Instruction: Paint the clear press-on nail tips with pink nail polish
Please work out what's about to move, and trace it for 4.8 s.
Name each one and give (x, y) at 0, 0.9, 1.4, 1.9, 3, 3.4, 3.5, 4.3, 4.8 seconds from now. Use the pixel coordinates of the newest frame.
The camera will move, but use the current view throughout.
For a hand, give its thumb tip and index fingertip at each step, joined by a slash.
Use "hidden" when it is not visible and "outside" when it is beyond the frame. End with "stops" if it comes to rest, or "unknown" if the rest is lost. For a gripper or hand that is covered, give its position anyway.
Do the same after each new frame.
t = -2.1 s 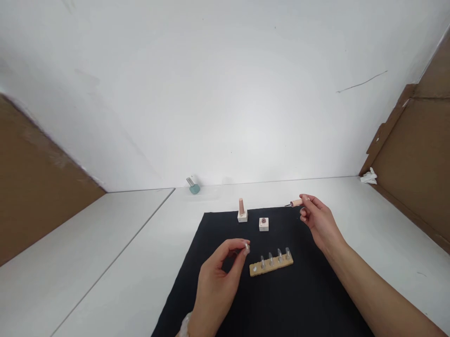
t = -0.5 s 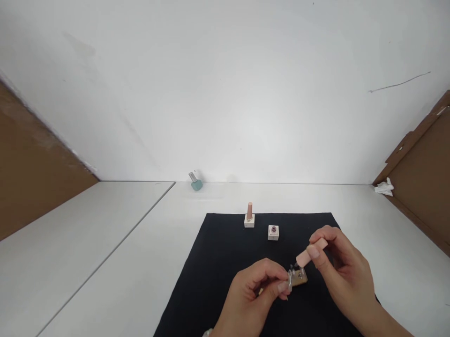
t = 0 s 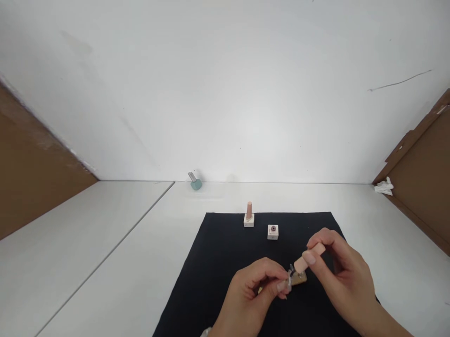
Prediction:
pink nail polish brush cap: (309, 257) (308, 254) (311, 251) (305, 263) (308, 254) (306, 261) (302, 263) (304, 260) (311, 238)
clear nail tip on metal peg: (290, 279) (292, 283) (293, 283) (289, 277) (292, 281) (291, 279) (290, 280) (286, 274) (257, 251)
left hand: (286, 281)/(291, 289) (285, 282)/(296, 294) (284, 281)/(296, 293) (287, 279)/(291, 286) (284, 279)/(291, 292) (285, 278)/(291, 292) (286, 278)/(291, 292) (293, 276)/(287, 281) (263, 255)/(260, 256)
right hand: (303, 247)/(308, 254) (302, 244)/(308, 253) (305, 241)/(311, 249) (297, 250)/(305, 258) (299, 240)/(308, 249) (297, 246)/(306, 255) (294, 250)/(305, 262) (297, 244)/(305, 252) (306, 226)/(313, 238)

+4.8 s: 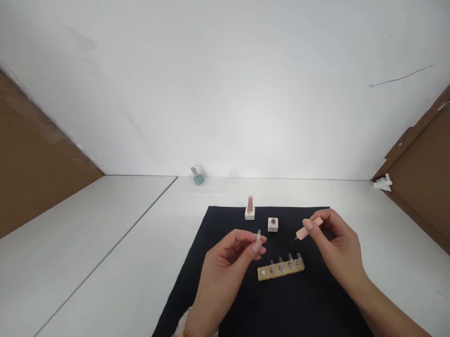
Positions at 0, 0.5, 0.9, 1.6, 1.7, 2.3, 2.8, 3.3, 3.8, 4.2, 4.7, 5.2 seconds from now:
pink nail polish brush cap: (309, 228) (314, 226) (313, 227) (307, 230) (301, 235) (314, 220) (316, 219) (315, 223) (314, 224) (314, 224) outside (304, 323)
clear nail tip on metal peg: (258, 240) (267, 273) stops
clear nail tip on metal peg: (272, 267) (272, 267) (272, 267) (272, 267) (272, 267) (272, 267) (274, 269) (273, 266) (273, 264) (275, 261) (280, 283) (286, 309)
left hand: (264, 243)/(261, 245) (267, 274)/(269, 278) (264, 273)/(266, 278) (263, 271)/(266, 277) (263, 272)/(266, 275) (272, 279)/(272, 267) (269, 271)/(274, 271) (269, 270)/(275, 274) (270, 266)/(275, 275) (273, 261)/(277, 267) unknown
right hand: (304, 217)/(311, 229) (310, 213)/(315, 223) (308, 215)/(314, 226) (302, 218)/(308, 229) (297, 224)/(300, 233) (316, 204)/(316, 221) (319, 202)/(316, 222) (317, 205)/(314, 225) (314, 206)/(314, 226) (314, 206)/(314, 226) (338, 311)/(342, 328) (295, 306)/(289, 288)

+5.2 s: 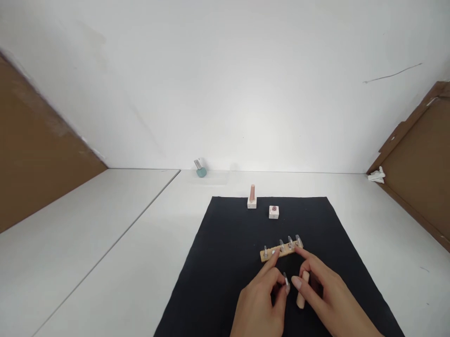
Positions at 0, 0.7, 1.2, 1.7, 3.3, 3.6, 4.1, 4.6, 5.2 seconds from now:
pink nail polish brush cap: (302, 290) (301, 283) (298, 286) (307, 282) (322, 209) (282, 201) (278, 201) (272, 202) (273, 202)
clear nail tip on metal peg: (286, 281) (284, 280) (284, 281) (284, 280) hidden (254, 220) stops
right hand: (294, 276)/(289, 264) (290, 270)/(292, 274) (283, 273)/(290, 279) (296, 262)/(308, 280) (318, 199)/(317, 208) (277, 191)/(280, 195) (276, 197)/(278, 199) (268, 197)/(273, 202) (270, 198)/(271, 202)

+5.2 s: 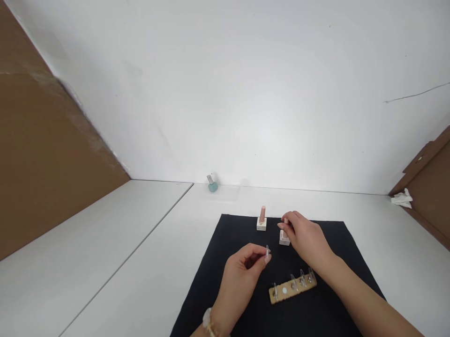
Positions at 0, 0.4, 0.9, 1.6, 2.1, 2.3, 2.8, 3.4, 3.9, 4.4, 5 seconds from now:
pink nail polish brush cap: (285, 227) (288, 227) (282, 245) (282, 241) (281, 246) (286, 236) (287, 237) (282, 250) (281, 250) (282, 243) (287, 238)
clear nail tip on metal peg: (267, 251) (272, 259) (272, 260) (276, 265) (278, 269) stops
left hand: (271, 253)/(271, 258) (270, 258)/(276, 266) (272, 261)/(277, 270) (276, 265)/(281, 275) (274, 268)/(282, 278) (275, 268)/(283, 277) (277, 268)/(286, 277) (276, 268)/(283, 278) (277, 268)/(280, 279) (279, 269)/(284, 278) (280, 271)/(286, 279)
right hand: (283, 223)/(283, 228) (285, 219)/(286, 224) (272, 235)/(284, 249) (271, 231)/(284, 244) (271, 238)/(286, 251) (275, 229)/(288, 242) (275, 228)/(288, 244) (271, 240)/(286, 253) (271, 241)/(284, 253) (272, 237)/(286, 250) (274, 231)/(288, 245)

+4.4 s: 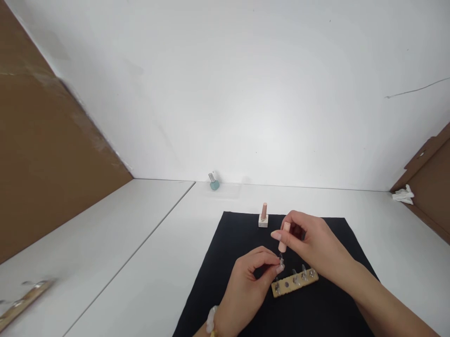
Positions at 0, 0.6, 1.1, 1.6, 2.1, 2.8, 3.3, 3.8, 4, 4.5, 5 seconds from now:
pink nail polish brush cap: (284, 238) (289, 232) (318, 209) (356, 248) (358, 251) (358, 250) (356, 251) (354, 252) (355, 252) (304, 261) (321, 216)
clear nail tip on metal peg: (281, 264) (283, 263) (282, 267) (297, 286) (291, 282) (289, 280) stops
left hand: (281, 263)/(286, 272) (282, 265)/(288, 272) (284, 268)/(285, 275) (290, 289)/(299, 297) (283, 285)/(292, 290) (280, 285)/(287, 288) (278, 286)/(285, 289) (279, 289)/(286, 276) (278, 290)/(280, 261) (270, 292)/(278, 287) (272, 296)/(280, 278)
right hand: (274, 232)/(288, 245) (276, 226)/(290, 240) (312, 200)/(319, 214) (358, 236)/(355, 249) (362, 237)/(359, 253) (361, 237)/(356, 253) (359, 238)/(353, 254) (356, 239)/(352, 254) (356, 238)/(351, 253) (300, 252)/(302, 263) (317, 212)/(316, 217)

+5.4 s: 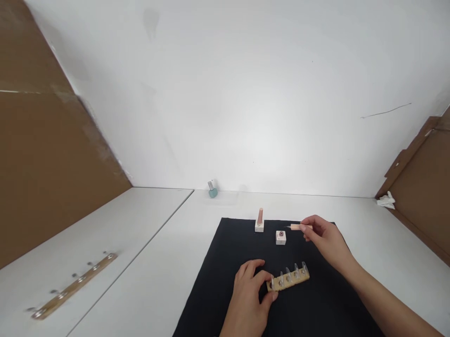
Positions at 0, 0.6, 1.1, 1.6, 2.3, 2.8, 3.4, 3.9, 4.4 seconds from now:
pink nail polish brush cap: (299, 227) (290, 228) (284, 230) stops
wooden holder with clear nail tips: (289, 279) (288, 280) (288, 282) (288, 280) (289, 280) (289, 279) (288, 279) (293, 280) (331, 305)
left hand: (266, 293)/(274, 285) (265, 295)/(274, 287) (265, 297)/(274, 286) (274, 295)/(280, 267) (274, 289)/(281, 282) (272, 287)/(279, 287) (271, 285)/(278, 287) (268, 290)/(269, 261) (313, 325)/(316, 278)
right hand: (300, 225)/(301, 229) (291, 225)/(290, 231) (284, 226)/(280, 221) (313, 271)/(307, 265) (304, 278)/(302, 274) (303, 278)/(301, 274) (305, 282)/(302, 274) (308, 282)/(311, 282) (354, 320)/(353, 309)

